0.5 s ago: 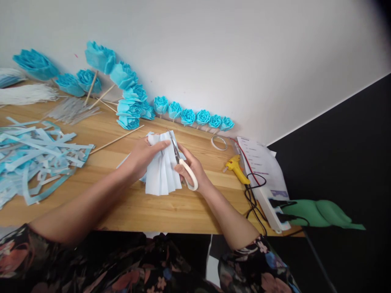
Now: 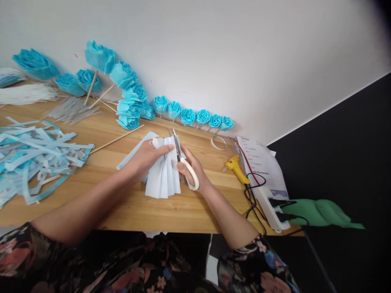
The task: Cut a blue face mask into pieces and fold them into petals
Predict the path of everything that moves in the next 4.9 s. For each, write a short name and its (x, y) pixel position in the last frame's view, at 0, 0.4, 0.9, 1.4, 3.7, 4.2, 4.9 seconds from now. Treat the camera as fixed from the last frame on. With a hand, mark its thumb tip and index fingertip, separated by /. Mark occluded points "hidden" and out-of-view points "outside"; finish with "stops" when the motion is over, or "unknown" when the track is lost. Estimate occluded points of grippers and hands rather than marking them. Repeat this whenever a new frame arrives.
white-handled scissors: (183, 163) (183, 163) (182, 161) (210, 154) (222, 157) (216, 156) (224, 160)
large pleated mask piece: (162, 169) (162, 169) (162, 169) (157, 160) (173, 165) stops
left hand: (177, 147)/(172, 147) (176, 147)/(172, 147) (175, 146)/(172, 147) (166, 135)/(158, 137) unknown
right hand: (175, 163)/(173, 142) (174, 164)/(174, 142) (171, 166)/(174, 156) (203, 144)/(193, 143) (199, 151)/(202, 135) (206, 156)/(203, 148) (185, 156)/(182, 150)

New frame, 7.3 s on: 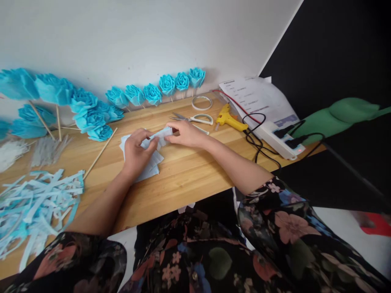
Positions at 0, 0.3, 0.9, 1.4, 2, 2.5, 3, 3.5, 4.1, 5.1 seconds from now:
left hand: (157, 138)/(155, 141) (160, 141)/(158, 142) (158, 137)/(159, 140) (154, 134)/(152, 143) (153, 134)/(153, 142) (154, 135)/(152, 143) (146, 128)/(157, 133) (156, 136)/(160, 131) (159, 138)/(161, 128) (156, 135)/(160, 130)
right hand: (167, 138)/(167, 137) (167, 140)/(168, 137) (163, 133)/(154, 124) (162, 132)/(159, 122) (164, 127)/(168, 130) (165, 125)/(168, 131) (166, 121)/(169, 124) (169, 118)/(171, 121) (166, 125)/(167, 128) (166, 125)/(167, 128)

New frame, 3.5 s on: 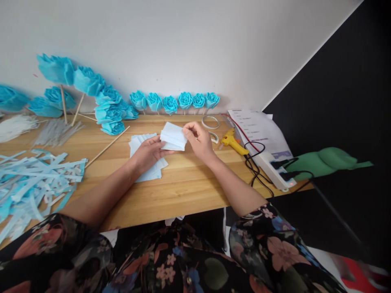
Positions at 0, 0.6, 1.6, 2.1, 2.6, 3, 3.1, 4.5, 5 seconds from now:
small folded mask piece: (173, 137) (173, 142) (173, 143) (168, 141) (174, 142) (172, 142) (172, 142) (175, 142) (173, 145)
left hand: (167, 142)/(171, 138) (172, 144)/(175, 136) (169, 141)/(172, 137) (162, 134)/(163, 139) (167, 140)/(171, 138) unknown
right hand: (184, 129)/(184, 132) (180, 134)/(180, 137) (181, 135)/(180, 137) (179, 139)/(181, 142) (180, 135)/(179, 136) (178, 136)/(176, 135) (178, 137)/(176, 133) (173, 146)/(176, 142) (175, 139)/(177, 141)

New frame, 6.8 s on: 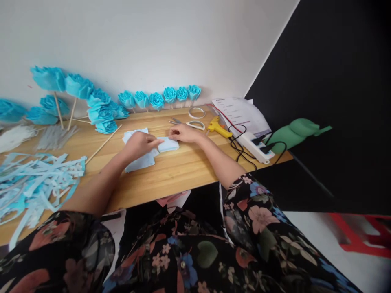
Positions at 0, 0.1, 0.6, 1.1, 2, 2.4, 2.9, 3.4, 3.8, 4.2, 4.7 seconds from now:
left hand: (164, 141)/(155, 150) (163, 138)/(159, 144) (180, 167)/(176, 156) (180, 169)/(178, 152) (180, 167)/(179, 155) (180, 167)/(179, 155) (178, 168)/(180, 156) (178, 166)/(179, 158) (177, 166)/(179, 158) (175, 162)/(183, 156) (176, 163)/(185, 165)
right hand: (170, 138)/(171, 139) (170, 138)/(170, 139) (170, 137)/(169, 138) (167, 133)/(166, 133) (170, 131)/(169, 132) stops

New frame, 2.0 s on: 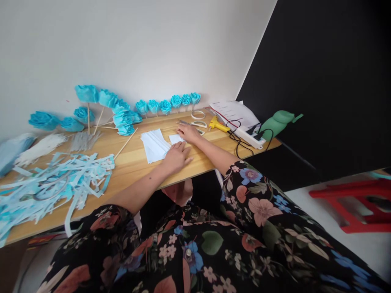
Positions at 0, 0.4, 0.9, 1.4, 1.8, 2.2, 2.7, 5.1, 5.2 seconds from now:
large pleated mask piece: (155, 144) (155, 144) (155, 144) (155, 144) (155, 144) (155, 144) (155, 144) (158, 125) (158, 124)
left hand: (191, 158)/(189, 149) (191, 158)/(189, 148) (190, 158)/(190, 150) (190, 157)/(190, 151) (189, 157)/(189, 151) (188, 152)/(194, 147) (190, 152)/(197, 153) (150, 127)/(154, 133) (148, 126)/(152, 131)
right hand: (179, 130)/(178, 132) (179, 131)/(178, 133) (179, 131)/(178, 133) (180, 131)/(179, 133) (180, 131)/(178, 133) (180, 131)/(178, 132) (180, 128)/(178, 130) (165, 121)/(169, 128) (167, 119)/(170, 127)

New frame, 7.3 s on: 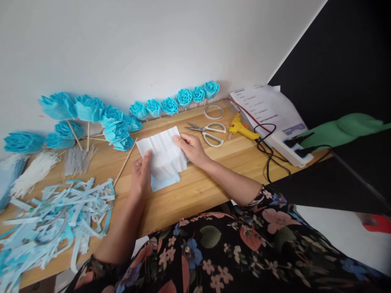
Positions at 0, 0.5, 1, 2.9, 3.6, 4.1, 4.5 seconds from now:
large pleated mask piece: (162, 153) (156, 151) (159, 145) stops

